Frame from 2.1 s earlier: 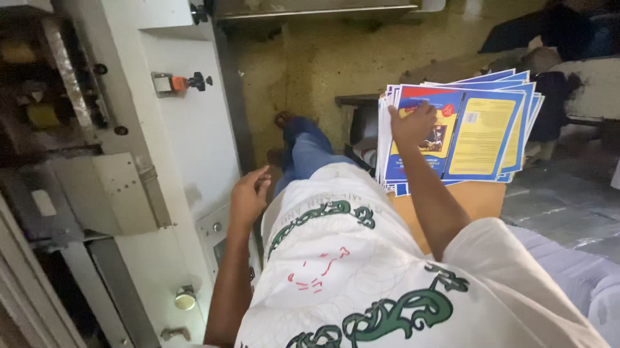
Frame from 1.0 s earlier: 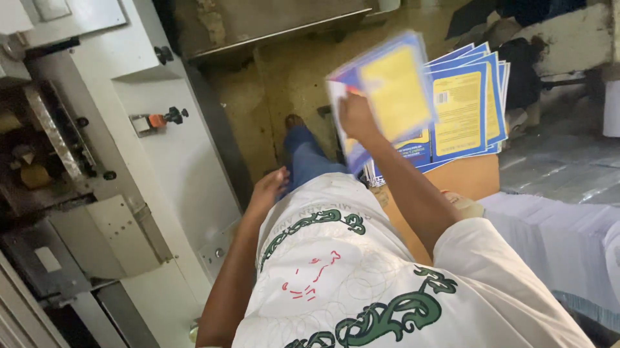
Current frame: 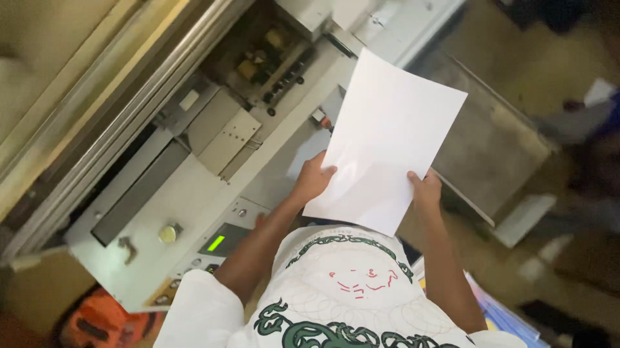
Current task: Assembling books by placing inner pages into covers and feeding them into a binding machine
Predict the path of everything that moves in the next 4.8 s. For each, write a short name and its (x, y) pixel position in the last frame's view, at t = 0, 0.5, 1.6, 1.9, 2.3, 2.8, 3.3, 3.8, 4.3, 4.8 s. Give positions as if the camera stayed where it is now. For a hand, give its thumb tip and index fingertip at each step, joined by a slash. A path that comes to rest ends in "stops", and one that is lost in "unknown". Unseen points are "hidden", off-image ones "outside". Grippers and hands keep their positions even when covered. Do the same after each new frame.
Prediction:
blue and yellow book cover: (383, 143) (337, 148) (296, 167) (300, 158) (316, 141) (321, 136) (330, 135) (373, 64) outside outside
left hand: (339, 168)/(333, 152) (312, 192)/(303, 185) (275, 213)/(267, 206) (291, 221)/(282, 204) (331, 212)/(317, 178) (337, 207)/(323, 173) (342, 202)/(336, 170) (346, 133)/(337, 112) (368, 38)/(353, 31) (391, 79)/(386, 68)
right hand: (407, 173)/(413, 171) (374, 161)/(376, 150) (342, 178)/(344, 174) (341, 173)/(345, 167) (328, 168)/(329, 163) (335, 169)/(339, 164) (336, 164)/(343, 159) (415, 96)/(423, 86) outside outside

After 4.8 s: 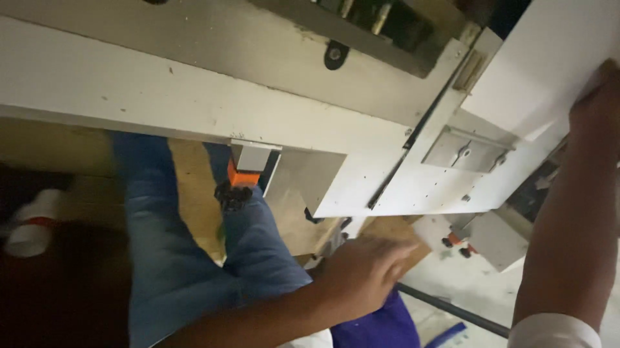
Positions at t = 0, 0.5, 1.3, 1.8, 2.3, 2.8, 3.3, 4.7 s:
blue and yellow book cover: (547, 63) (566, 55) hidden hidden hidden hidden hidden (604, 49)
left hand: (399, 267)/(418, 245) (366, 271)/(382, 250) outside outside outside outside outside outside
right hand: (600, 69)/(601, 78) (594, 81)/(608, 49) (403, 205)/(406, 185) outside outside unknown

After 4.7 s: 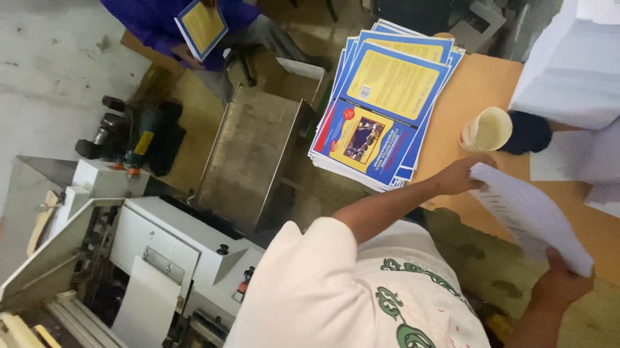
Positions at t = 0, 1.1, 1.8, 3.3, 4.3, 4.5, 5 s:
block of white printed pages: (531, 217) (520, 190) (440, 342) outside outside outside hidden
left hand: (483, 183)/(498, 167) (472, 174)/(483, 169) (472, 292)/(471, 289) outside (407, 333)/(403, 337) (384, 337)/(377, 341) (336, 336)/(337, 340)
right hand: (574, 250)/(575, 240) (559, 244)/(565, 241) outside outside outside (261, 303)/(269, 288) (338, 202)/(335, 197)

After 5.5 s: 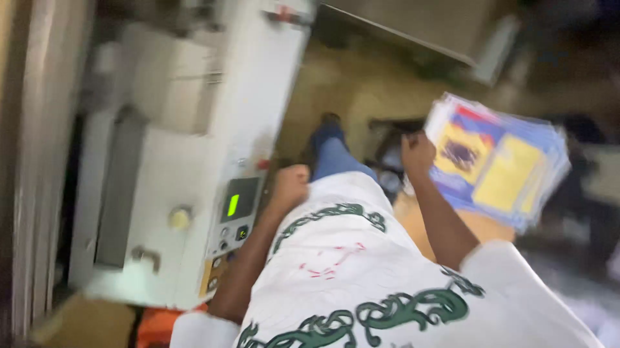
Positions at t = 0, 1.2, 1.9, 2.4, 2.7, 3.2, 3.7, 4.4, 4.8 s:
blue and yellow book cover: (486, 164) (492, 166) (454, 132) (389, 20) (349, 6) (312, 31) (239, 84) (234, 116) (232, 101)
left hand: (306, 182)/(302, 184) (312, 175)/(308, 175) (333, 160)/(333, 162) (334, 71)/(324, 50) (316, 46)/(291, 27) (292, 89)/(280, 91) (275, 148)/(260, 154) (272, 174)/(259, 180) (272, 160)/(259, 166)
right hand: (408, 139)/(413, 140) (456, 138)/(455, 139) (402, 121)/(405, 120) (445, 124)/(449, 108) (387, 32)/(393, 23) (348, 25)/(350, 15) (313, 64)/(309, 58) (308, 92)/(302, 89) (307, 85)/(302, 74)

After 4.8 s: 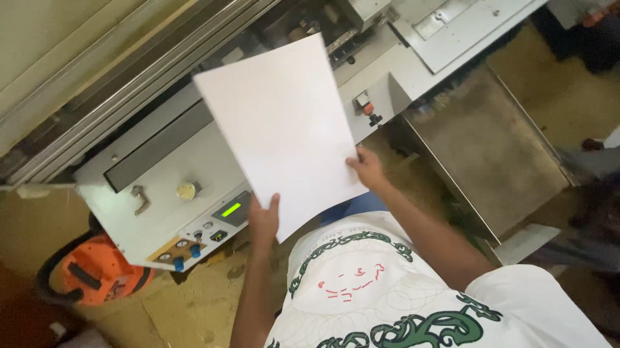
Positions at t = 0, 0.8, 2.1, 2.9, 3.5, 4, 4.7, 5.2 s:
blue and yellow book cover: (283, 133) (414, 81) outside outside outside outside hidden hidden
left hand: (278, 192)/(266, 190) (398, 170)/(396, 127) (450, 80)/(453, 73) (445, 89)/(444, 81) (447, 92)/(446, 85) (443, 106)/(439, 97) (316, 238)/(307, 236) outside
right hand: (346, 159)/(348, 150) (411, 134)/(415, 127) outside outside outside outside (344, 83)/(339, 77) outside

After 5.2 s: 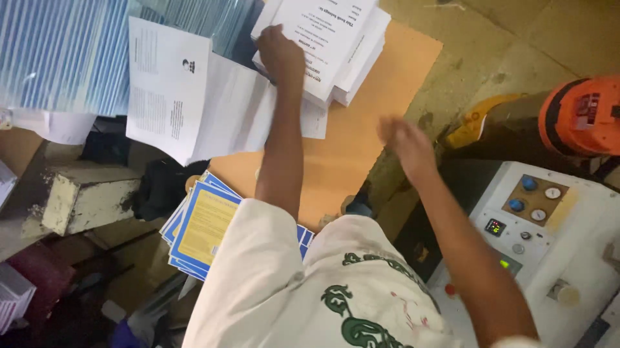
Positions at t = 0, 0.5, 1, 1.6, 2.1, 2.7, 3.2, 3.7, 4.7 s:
block of white printed pages: (325, 37) (325, 14) (376, 110) (352, 160) (358, 174) (350, 168) (355, 166) (363, 172) outside
left hand: (289, 47)/(288, 35) (294, 60)/(287, 36) (339, 171)/(327, 162) (330, 190)/(318, 189) (330, 195)/(320, 187) (321, 186)/(311, 172) (327, 184)/(319, 178) (320, 184)/(318, 177) outside
right hand: (401, 135)/(393, 124) (343, 34)/(362, 38) (391, 148)/(400, 137) (380, 169)/(387, 170) (386, 177)/(392, 171) (386, 168)/(394, 158) (383, 163)/(394, 158) (399, 168)/(400, 164) outside

